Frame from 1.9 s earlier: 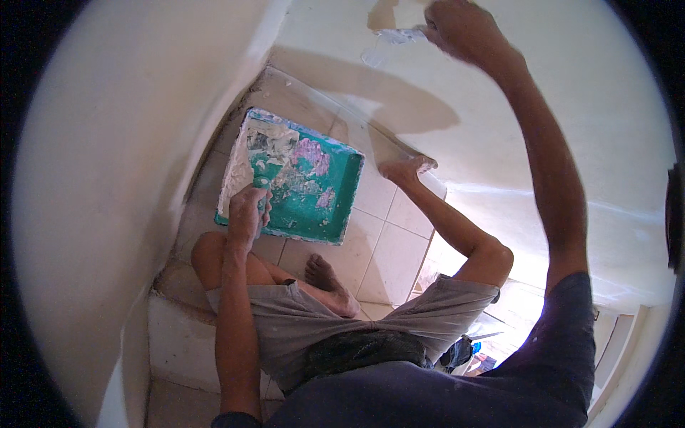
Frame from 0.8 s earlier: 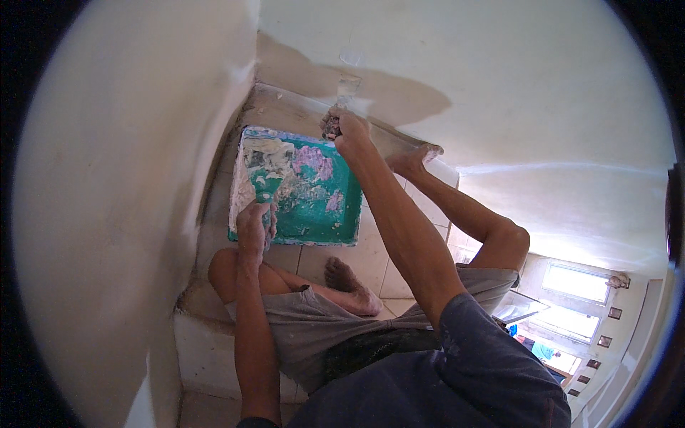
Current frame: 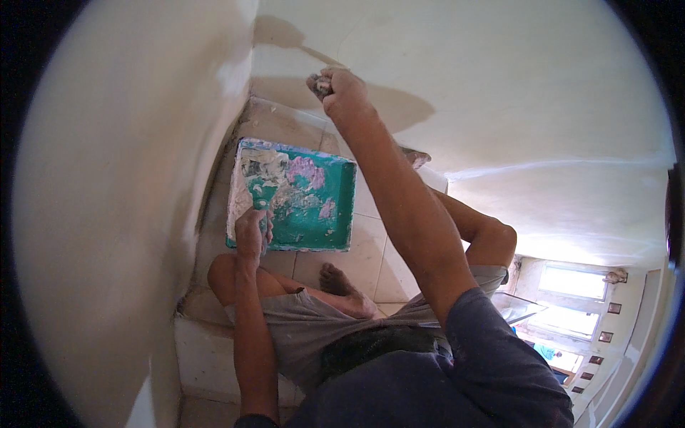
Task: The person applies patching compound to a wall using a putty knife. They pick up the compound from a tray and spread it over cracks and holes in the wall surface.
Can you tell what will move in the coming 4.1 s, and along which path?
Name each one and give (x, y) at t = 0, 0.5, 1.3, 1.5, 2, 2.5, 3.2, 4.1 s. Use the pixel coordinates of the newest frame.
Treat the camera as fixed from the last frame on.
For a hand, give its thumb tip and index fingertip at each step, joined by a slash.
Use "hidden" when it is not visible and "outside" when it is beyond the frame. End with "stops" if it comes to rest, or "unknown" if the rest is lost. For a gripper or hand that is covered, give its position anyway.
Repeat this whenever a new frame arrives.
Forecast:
narrow metal putty knife with black handle: (324, 81) (379, 22) (327, 107) (330, 98) (337, 59) (348, 120) (343, 80) (324, 106)
right hand: (326, 67)/(323, 69) (382, 11)/(375, 17) (319, 113)/(317, 116) (322, 102)/(320, 105) (330, 60)/(326, 63) (341, 124)/(340, 127) (338, 82)/(336, 85) (315, 112)/(312, 114)

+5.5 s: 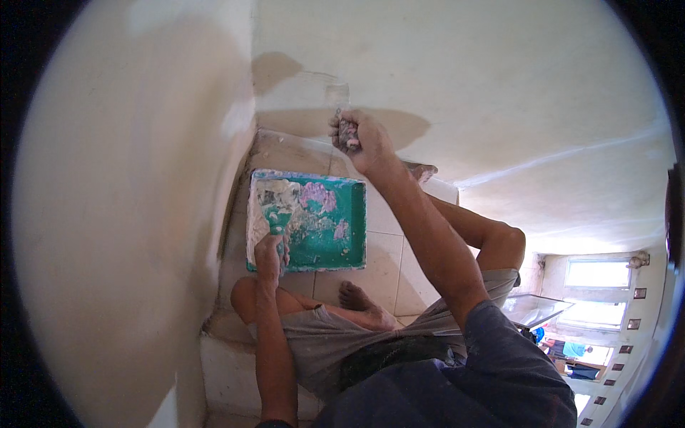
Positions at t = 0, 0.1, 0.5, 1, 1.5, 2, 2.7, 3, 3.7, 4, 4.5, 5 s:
narrow metal putty knife with black handle: (340, 110) (345, 101) (368, 29) (337, 120) (332, 102) (348, 69) (373, 132) (391, 125) (399, 190) (394, 204) (375, 165) (308, 49)
wide scraper with green handle: (277, 218) (279, 219) (279, 218) (278, 218) (279, 220) (278, 218) (276, 219) (277, 217) (302, 225) (275, 218) (280, 212) (286, 209)
left hand: (278, 236)/(285, 242) (280, 236)/(287, 242) (280, 236)/(287, 241) (280, 236)/(287, 241) (279, 236)/(285, 243) (280, 236)/(287, 242) (278, 237)/(285, 243) (279, 233)/(286, 239) (305, 251)/(304, 255) (276, 238)/(286, 240) (280, 231)/(289, 233) (286, 228)/(294, 232)
right hand: (344, 114)/(336, 119) (350, 99)/(342, 104) (391, 12)/(372, 19) (332, 129)/(326, 136) (328, 104)/(320, 109) (351, 53)/(344, 56) (387, 159)/(395, 144) (403, 139)/(408, 128) (416, 214)/(420, 203) (410, 225)/(412, 215) (394, 183)/(397, 171) (330, 66)/(337, 63)

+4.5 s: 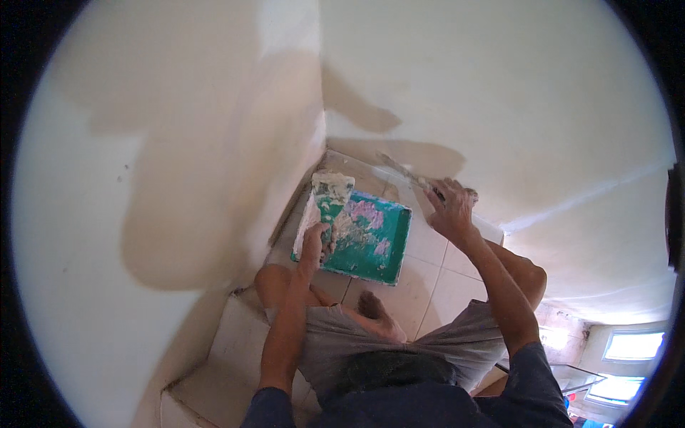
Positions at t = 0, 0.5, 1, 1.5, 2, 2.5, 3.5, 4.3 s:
narrow metal putty knife with black handle: (413, 177) (365, 78) (374, 83) (367, 79) (367, 79) (390, 190) (385, 204) (390, 220)
wide scraper with green handle: (329, 209) (335, 211) (335, 213) (335, 213) (334, 212) (332, 209) (341, 221) (343, 225)
left hand: (325, 225)/(333, 229) (331, 226)/(337, 232) (331, 228)/(338, 232) (331, 227)/(339, 231) (331, 226)/(338, 232) (331, 223)/(337, 230) (339, 231)/(334, 236) (345, 235)/(338, 234)
right hand: (428, 193)/(432, 185) (380, 91)/(387, 90) (389, 98)/(396, 97) (380, 97)/(389, 95) (381, 94)/(389, 95) (395, 207)/(406, 202) (400, 213)/(400, 203) (404, 234)/(405, 229)

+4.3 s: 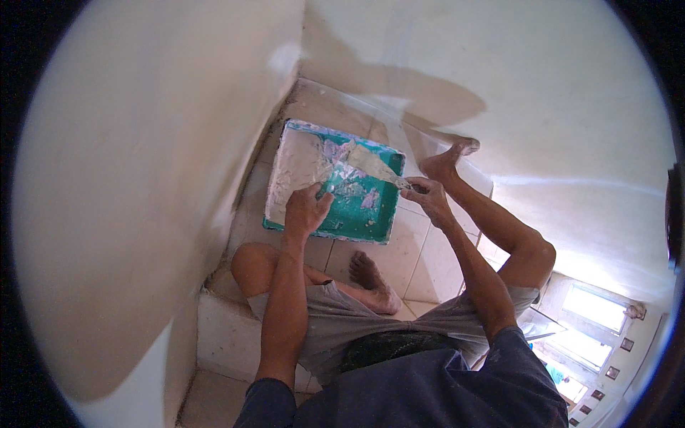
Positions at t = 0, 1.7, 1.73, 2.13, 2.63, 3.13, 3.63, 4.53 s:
narrow metal putty knife with black handle: (385, 173) (389, 18) (382, 15) outside (431, 23) (385, 20) (395, 5) (414, 51)
wide scraper with green handle: (326, 180) (319, 167) stops
left hand: (330, 194)/(319, 190) (318, 182)/(319, 193) stops
right hand: (403, 194)/(403, 184) (405, 46)/(402, 56) (400, 43)/(396, 53) (382, 24)/(378, 39) (449, 49)/(441, 54) (408, 50)/(403, 57) (409, 33)/(405, 42) (427, 76)/(425, 80)

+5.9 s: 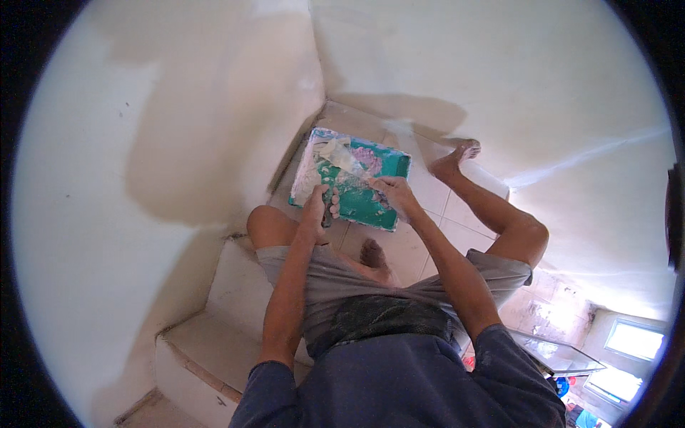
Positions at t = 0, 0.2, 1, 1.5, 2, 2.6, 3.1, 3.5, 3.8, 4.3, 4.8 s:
narrow metal putty knife with black handle: (359, 171) (362, 178) (347, 184) (347, 185) (340, 185) (346, 171) (339, 175) (357, 158) (366, 172) (356, 164) (365, 186)
wide scraper with green handle: (329, 172) (318, 174) (325, 183) (313, 182) (323, 190) (329, 187) (333, 192) (338, 190) (337, 190) (357, 203) (309, 183)
left hand: (325, 185)/(334, 192) (319, 186)/(326, 192) (321, 183)/(328, 186) (319, 190)/(326, 192) (328, 198)/(334, 203) (333, 197)/(339, 203) (336, 199)/(344, 206) (340, 198)/(339, 204) (341, 200)/(335, 202) (356, 213)/(354, 218) (311, 189)/(317, 194)
right hand: (371, 180)/(370, 190) (374, 186)/(373, 195) (367, 205)/(360, 186) (366, 208)/(362, 192) (357, 204)/(352, 190) (355, 182)/(354, 174) (349, 178)/(348, 172) (372, 169)/(370, 161) (387, 183)/(382, 175) (365, 169)/(365, 165) (375, 187)/(373, 195)

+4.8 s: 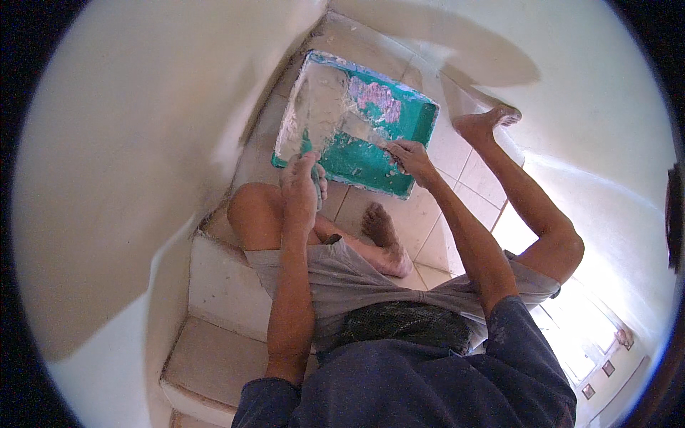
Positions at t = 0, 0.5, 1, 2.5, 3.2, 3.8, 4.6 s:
narrow metal putty knife with black handle: (376, 139) (375, 115) (342, 131) (427, 119) (472, 74) (436, 107) (360, 112)
wide scraper with green handle: (306, 143) (277, 140) (277, 137) (323, 134) (333, 135) (324, 135) (342, 153)
left hand: (310, 155)/(319, 160) (279, 149)/(293, 148) (279, 147)/(293, 146) (329, 142)/(329, 154) (338, 144)/(339, 152) (333, 141)/(333, 153) (358, 157)/(363, 164)
right hand: (391, 143)/(385, 150) (376, 122)/(376, 118) (353, 150)/(355, 139) (423, 138)/(422, 146) (468, 91)/(460, 101) (441, 126)/(444, 133) (368, 137)/(374, 119)

